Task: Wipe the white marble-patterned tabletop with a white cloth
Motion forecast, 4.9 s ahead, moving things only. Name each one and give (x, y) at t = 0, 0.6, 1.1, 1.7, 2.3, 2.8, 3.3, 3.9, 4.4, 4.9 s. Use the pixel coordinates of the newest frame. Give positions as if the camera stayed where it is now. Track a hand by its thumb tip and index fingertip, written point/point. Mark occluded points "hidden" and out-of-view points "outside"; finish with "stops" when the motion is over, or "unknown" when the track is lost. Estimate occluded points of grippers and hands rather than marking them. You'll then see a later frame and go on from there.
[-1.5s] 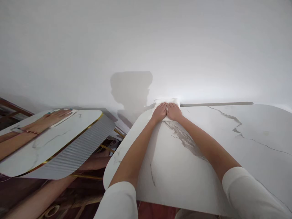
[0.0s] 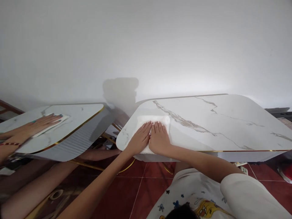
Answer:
white folded cloth: (153, 134) (156, 132) (160, 121) (164, 105) (169, 102) (171, 107) (170, 123) (173, 138) (178, 124) (176, 107)
left hand: (149, 135)/(154, 124) (155, 129)/(157, 121) (158, 118)/(160, 111) (161, 102)/(164, 98) (168, 100)/(168, 96) (170, 105)/(171, 100) (168, 120)/(168, 112) (171, 134)/(170, 123) (177, 121)/(177, 113) (175, 105)/(175, 100)
right hand: (150, 136)/(153, 124) (157, 130)/(161, 119) (158, 119)/(165, 111) (162, 103)/(167, 97) (168, 101)/(173, 95) (170, 105)/(176, 99) (169, 121)/(174, 112) (172, 136)/(177, 123) (178, 123)/(182, 113) (176, 105)/(180, 99)

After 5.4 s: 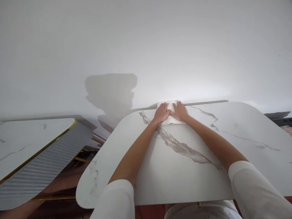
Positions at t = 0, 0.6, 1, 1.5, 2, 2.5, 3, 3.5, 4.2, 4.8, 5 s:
white folded cloth: (170, 111) (181, 114) (181, 120) (184, 146) (195, 165) (195, 138) (187, 114) (187, 109) (195, 112) (204, 130) (207, 140)
left hand: (169, 110)/(169, 104) (179, 113)/(178, 106) (181, 118)/(180, 111) (180, 142)/(180, 129) (191, 161)/(187, 143) (193, 134)/(191, 123) (187, 112)/(186, 105) (186, 106)/(185, 101) (195, 109)/(193, 103) (204, 127)/(200, 117) (207, 136)/(202, 124)
right hand: (170, 111)/(174, 103) (180, 114)/(184, 105) (182, 120)/(186, 111) (182, 145)/(188, 130) (194, 164)/(196, 143) (194, 137)/(197, 123) (187, 114)/(190, 105) (188, 108)/(189, 101) (197, 111)/(199, 103) (205, 129)/(207, 117) (209, 138)/(210, 124)

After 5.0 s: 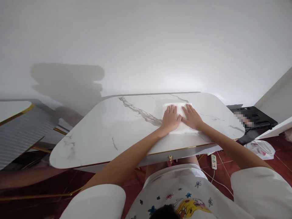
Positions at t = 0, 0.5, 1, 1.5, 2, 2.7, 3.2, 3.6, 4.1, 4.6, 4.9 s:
white folded cloth: (180, 119) (187, 132) (186, 111) (177, 99) (180, 97) (187, 109) (191, 123) (198, 130) (194, 114) (185, 100) (186, 99)
left hand: (179, 115)/(177, 106) (187, 128)/(182, 117) (186, 109)/(183, 102) (179, 96)/(176, 92) (182, 94)/(179, 90) (188, 106)/(185, 100) (191, 121)/(187, 111) (199, 128)/(193, 115) (196, 110)/(192, 103) (187, 97)/(184, 92) (188, 96)/(184, 91)
right hand: (180, 117)/(183, 107) (188, 131)/(189, 117) (187, 111)/(188, 102) (179, 98)/(181, 92) (182, 96)/(183, 91) (188, 108)/(190, 101) (191, 123)/(192, 111) (199, 130)/(199, 116) (196, 112)/(196, 104) (187, 99)/(187, 93) (188, 98)/(188, 92)

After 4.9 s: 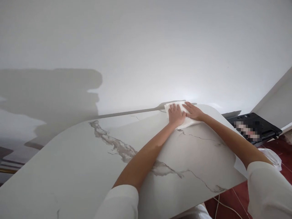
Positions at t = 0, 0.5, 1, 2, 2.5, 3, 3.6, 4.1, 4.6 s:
white folded cloth: (181, 114) (186, 118) (197, 141) (207, 148) (192, 123) (186, 115) (192, 110) (199, 121) (206, 133)
left hand: (184, 112)/(178, 105) (189, 116)/(184, 109) (200, 140)/(192, 126) (213, 148)/(203, 132) (195, 122)/(190, 113) (189, 111)/(184, 105) (197, 109)/(191, 103) (203, 119)/(196, 111) (209, 131)/(201, 121)
right hand: (183, 114)/(182, 105) (189, 118)/(188, 108) (200, 142)/(196, 125) (211, 149)/(206, 130) (194, 124)/(193, 112) (188, 113)/(187, 104) (196, 111)/(194, 102) (203, 121)/(200, 110) (209, 134)/(205, 119)

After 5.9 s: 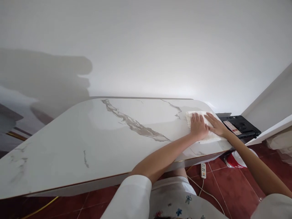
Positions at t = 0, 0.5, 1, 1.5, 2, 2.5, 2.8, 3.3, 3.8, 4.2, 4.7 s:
white folded cloth: (204, 127) (193, 110) (190, 105) (195, 104) (203, 115) (208, 132) (215, 137) (218, 129) (208, 114) (199, 107) (181, 105)
left hand: (206, 124)/(201, 115) (195, 107)/(192, 102) (192, 103)/(190, 98) (198, 103)/(195, 98) (204, 113)/(201, 107) (209, 130)/(206, 120) (217, 135)/(212, 124) (220, 127)/(216, 118) (210, 111)/(207, 105) (202, 105)/(200, 100) (183, 103)/(182, 98)
right hand: (205, 126)/(204, 115) (195, 109)/(194, 102) (193, 105)/(193, 99) (198, 105)/(198, 99) (205, 115)/(204, 107) (210, 132)/(209, 119) (217, 137)/(216, 124) (221, 128)/(219, 118) (211, 112)/(209, 107) (202, 106)/(202, 101) (184, 103)/(185, 98)

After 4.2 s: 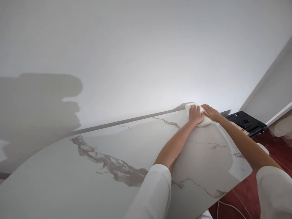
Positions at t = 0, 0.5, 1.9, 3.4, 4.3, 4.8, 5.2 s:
white folded cloth: (199, 114) (178, 116) (108, 143) (102, 214) (119, 148) (120, 134) (131, 128)
left hand: (203, 112)/(199, 106) (181, 115)/(178, 108) (102, 141)/(105, 131) (90, 213)/(102, 183) (115, 145)/(118, 136) (115, 132)/(118, 125) (127, 127)/(130, 121)
right hand: (202, 112)/(201, 106) (181, 113)/(181, 107) (108, 141)/(114, 129) outside/(101, 190) (117, 150)/(118, 138) (118, 135)/(119, 125) (130, 130)/(131, 120)

